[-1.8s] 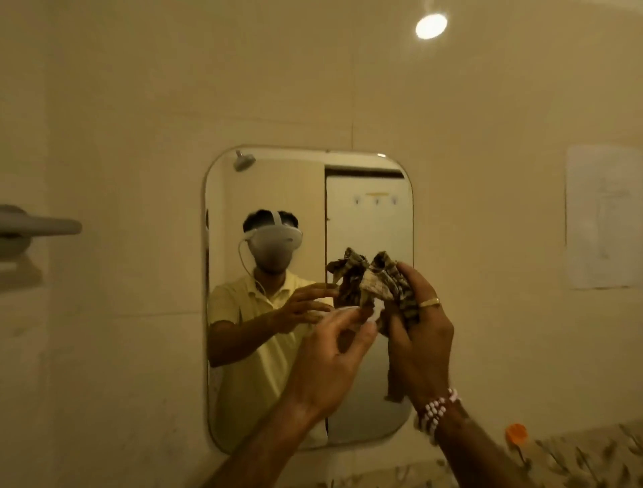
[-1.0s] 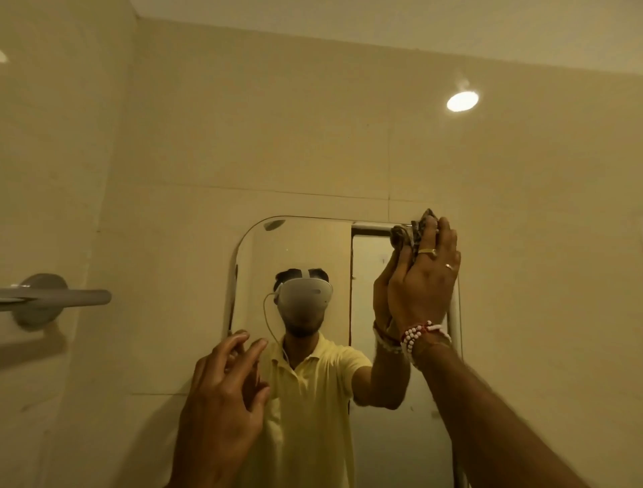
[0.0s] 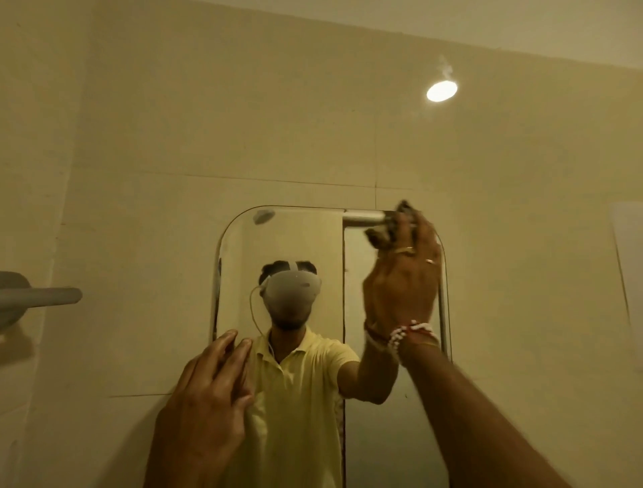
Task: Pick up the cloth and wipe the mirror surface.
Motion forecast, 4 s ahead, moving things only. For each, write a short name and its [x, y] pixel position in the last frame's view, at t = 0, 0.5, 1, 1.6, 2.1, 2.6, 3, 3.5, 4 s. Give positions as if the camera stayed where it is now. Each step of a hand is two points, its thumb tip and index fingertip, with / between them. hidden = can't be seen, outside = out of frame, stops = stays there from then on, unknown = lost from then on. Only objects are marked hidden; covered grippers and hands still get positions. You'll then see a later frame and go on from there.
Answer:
dark checkered cloth: [398, 224] [249, 264] [371, 259] [263, 313] [339, 306] [376, 313] [237, 374] [416, 363] [246, 438]
left hand: [248, 431]/[245, 356] [250, 395]/[238, 343] [233, 423]/[234, 371] [232, 417]/[221, 370] [221, 425]/[222, 395] [223, 431]/[224, 390] [217, 432]/[212, 392] [215, 428]/[225, 371] [212, 420]/[225, 370]
right hand: [395, 253]/[409, 216] [249, 306]/[247, 254] [373, 292]/[382, 254] [260, 354]/[250, 306] [345, 347]/[335, 299] [353, 348]/[366, 307] [238, 419]/[223, 369] [403, 383]/[421, 351] outside/[233, 435]

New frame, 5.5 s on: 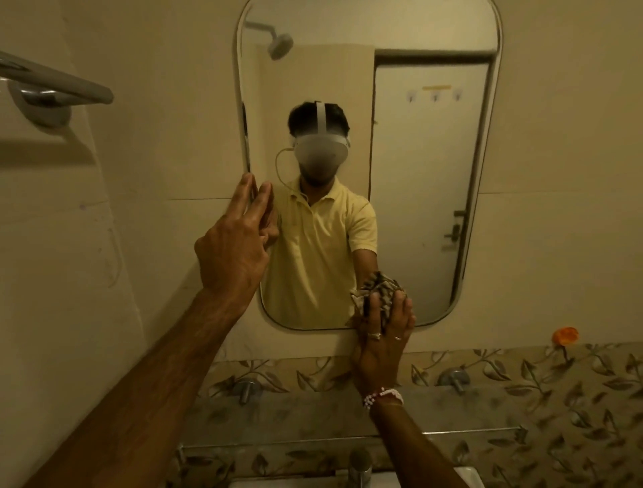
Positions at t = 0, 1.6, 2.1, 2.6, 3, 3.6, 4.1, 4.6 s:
dark checkered cloth: [381, 299] [468, 173] [466, 104] [463, 11] outside [242, 58] [276, 167] [284, 254]
right hand: [365, 322]/[380, 290] [449, 192]/[479, 156] unknown

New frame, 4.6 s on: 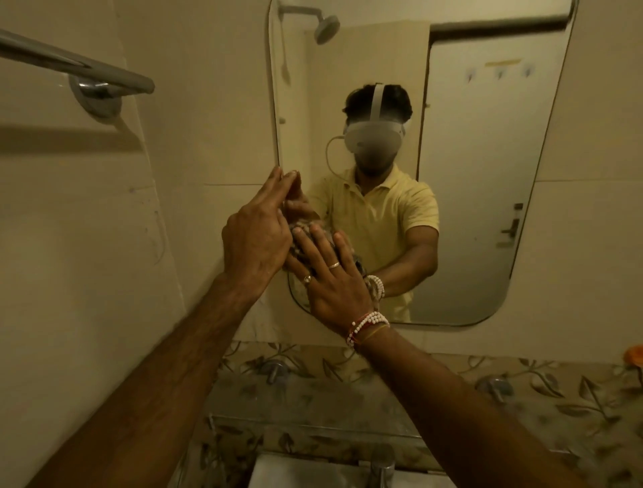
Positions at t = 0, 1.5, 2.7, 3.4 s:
dark checkered cloth: [313, 241] [453, 272] outside outside
left hand: [276, 203]/[290, 164] [363, 268]/[335, 220] outside outside
right hand: [310, 274]/[288, 241] [449, 306]/[448, 266] outside outside

